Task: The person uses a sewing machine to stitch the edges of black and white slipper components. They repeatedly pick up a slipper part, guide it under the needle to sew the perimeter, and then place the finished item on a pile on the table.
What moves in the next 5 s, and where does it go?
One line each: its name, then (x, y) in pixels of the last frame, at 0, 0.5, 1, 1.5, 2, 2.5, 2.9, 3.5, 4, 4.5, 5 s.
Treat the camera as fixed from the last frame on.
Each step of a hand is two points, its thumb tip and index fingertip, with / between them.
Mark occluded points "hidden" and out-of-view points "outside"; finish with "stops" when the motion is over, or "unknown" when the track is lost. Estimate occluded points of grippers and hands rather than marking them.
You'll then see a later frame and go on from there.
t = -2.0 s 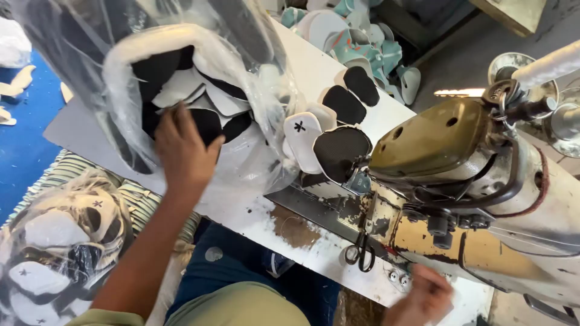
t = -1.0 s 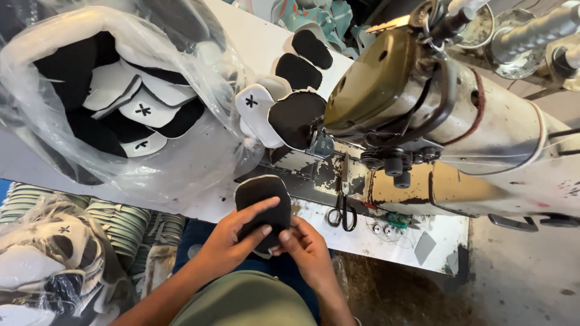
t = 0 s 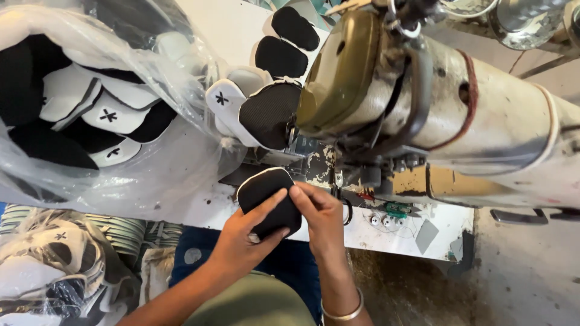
black and white slipper piece: (269, 203) (268, 152) (273, 135) (276, 120) (256, 134) (262, 129) (261, 145) (267, 145) (276, 126) (280, 115) (280, 115)
black and white slipper piece: (131, 92) (131, 92) (131, 92) (131, 92) (131, 92) (131, 92) (131, 92) (131, 92) (131, 92) (131, 92) (137, 103)
left hand: (287, 235)/(285, 193) (280, 180)/(281, 132) (278, 161)/(292, 113) (281, 147)/(298, 97) (275, 157)/(263, 124) (255, 137)/(249, 117) (263, 168)/(258, 148) (282, 176)/(278, 151) (285, 150)/(285, 127) (176, 117)/(166, 107) (122, 118)/(122, 102)
right hand: (296, 192)/(291, 183) (292, 164)/(307, 163) (294, 158)/(305, 161) (297, 150)/(308, 159) (293, 153)/(309, 155) (299, 149)/(313, 160) (303, 152)/(314, 159) (297, 159)/(310, 165) (471, 203)/(492, 220) (468, 222)/(490, 220) (289, 210)/(295, 208)

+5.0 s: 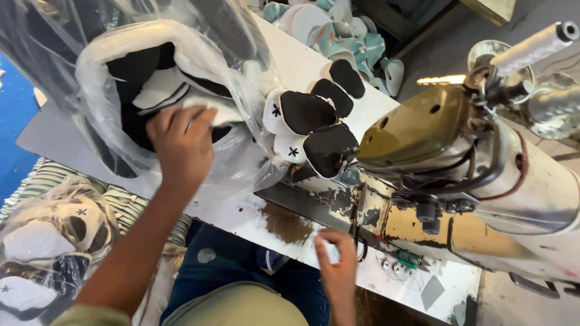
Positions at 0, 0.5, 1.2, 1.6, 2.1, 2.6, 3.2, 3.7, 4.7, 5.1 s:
black and white slipper piece: (214, 114) (295, 227) (296, 238) (316, 220) (317, 199) (320, 191) (321, 174) (332, 157) (315, 155) (309, 174)
left hand: (207, 126)/(214, 113) (282, 255)/(267, 219) (302, 272)/(315, 242) (331, 258)/(340, 218) (336, 233)/(333, 188) (334, 223)/(337, 177) (326, 205)/(340, 163) (333, 182)/(354, 144) (311, 162)/(306, 142) (308, 195)/(307, 177)
right hand: (323, 237)/(327, 236) (312, 240)/(305, 224) (315, 265)/(321, 238) (343, 214)/(337, 206) (343, 191)/(353, 195) (346, 193)/(356, 206) (335, 202)/(348, 207) (340, 190)/(349, 198) (344, 186)/(356, 201) (351, 184)/(358, 199)

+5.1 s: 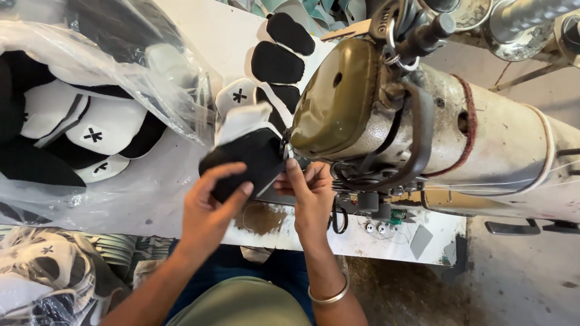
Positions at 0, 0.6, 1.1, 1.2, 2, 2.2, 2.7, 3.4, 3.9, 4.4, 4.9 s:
black and white slipper piece: (243, 165) (252, 159) (256, 135) (258, 130) (273, 114) stops
black and white slipper piece: (106, 127) (106, 127) (106, 127) (106, 127) (99, 123) (203, 229) (236, 246) (233, 233) (253, 226) (265, 172) (260, 152)
left hand: (247, 188)/(242, 169) (273, 195)/(269, 172) (271, 169)/(270, 142) (269, 164)/(268, 137) (97, 153)/(83, 134) (166, 234)/(177, 223) (236, 261)/(238, 236) (232, 250)/(240, 226) (261, 266)/(269, 222) (287, 210)/(275, 156) (265, 192)/(277, 138)
right hand: (294, 163)/(307, 178) (289, 171)/(307, 179) (364, 200)/(388, 207) (452, 210)/(480, 223) (293, 225)/(306, 216) (235, 264)/(263, 211) (269, 239)/(259, 224) (262, 258)/(259, 238) (284, 222)/(282, 208) (296, 160)/(313, 175) (284, 180)/(298, 182)

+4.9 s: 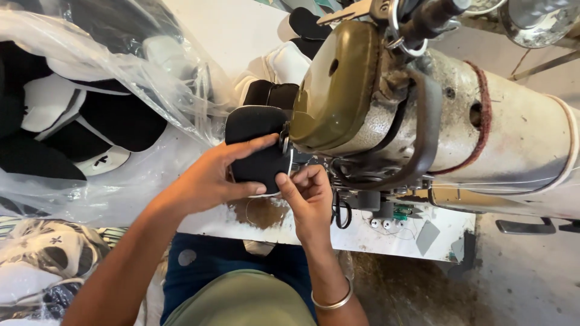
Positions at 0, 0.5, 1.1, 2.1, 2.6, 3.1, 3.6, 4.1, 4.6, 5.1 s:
black and white slipper piece: (258, 150) (259, 130) (247, 140) (246, 146) (242, 159) (251, 162) (260, 137) (279, 122) (269, 115) (269, 115)
black and white slipper piece: (95, 80) (95, 80) (95, 80) (95, 80) (95, 80) (95, 80) (95, 80) (95, 80) (101, 96) (154, 199)
left hand: (263, 192)/(275, 137) (261, 170)/(281, 116) (248, 160)/(235, 132) (235, 159)/(228, 136) (241, 187)/(238, 170) (263, 195)/(260, 175) (271, 174)/(269, 151) (278, 144)/(284, 124) (118, 105)/(72, 98) (140, 203)/(130, 186)
right hand: (282, 179)/(297, 181) (284, 164)/(301, 177) (287, 167)/(305, 178) (351, 147)/(346, 131) (290, 158)/(301, 175) (293, 159)/(310, 173) (293, 165)/(307, 177) (469, 221)/(497, 237) (396, 208)/(416, 208) (247, 256)/(258, 218)

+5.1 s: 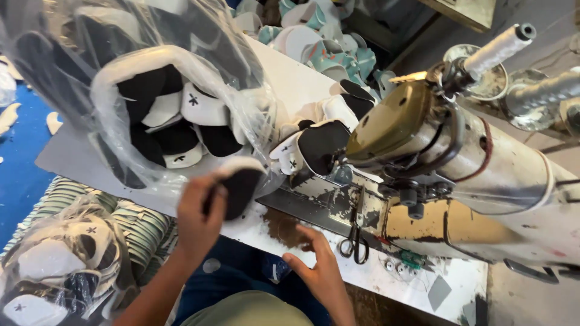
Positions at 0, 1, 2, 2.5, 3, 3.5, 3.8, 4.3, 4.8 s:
black and white slipper piece: (236, 187) (291, 236) (308, 220) (321, 181) (323, 164) (326, 150) (313, 148) (307, 157) (306, 177)
left hand: (221, 189)/(219, 175) (287, 247)/(291, 222) (313, 253)/(319, 214) (322, 209)/(328, 168) (316, 190)/(334, 152) (323, 173)/(338, 140) (321, 178)/(321, 138) (297, 166)/(295, 150) (308, 205)/(308, 191)
right hand: (286, 256)/(298, 226) (301, 262)/(301, 248) (323, 219)/(318, 216) (333, 192)/(347, 195) (327, 196)/(338, 199) (331, 186)/(344, 198) (336, 183)/(344, 196) stops

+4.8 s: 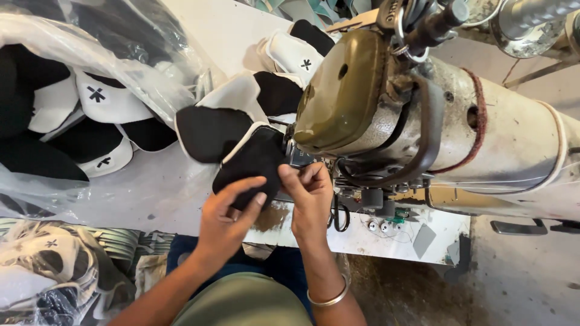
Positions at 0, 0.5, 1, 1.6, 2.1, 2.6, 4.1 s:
black and white slipper piece: (251, 168) (256, 150) (264, 129) (274, 119) stops
black and white slipper piece: (111, 100) (111, 100) (111, 100) (104, 102) (221, 252) (244, 233) (262, 170)
left hand: (260, 198)/(258, 181) (272, 186)/(270, 162) (276, 159)/(275, 135) (110, 113)/(53, 95) (191, 256)/(194, 248) (241, 246)/(248, 224) (272, 195)/(276, 146)
right hand: (291, 167)/(306, 181) (290, 169)/(307, 184) (458, 206)/(482, 222) (435, 219)/(445, 223) (249, 241)/(243, 217) (266, 251)/(268, 233) (286, 174)/(299, 170)

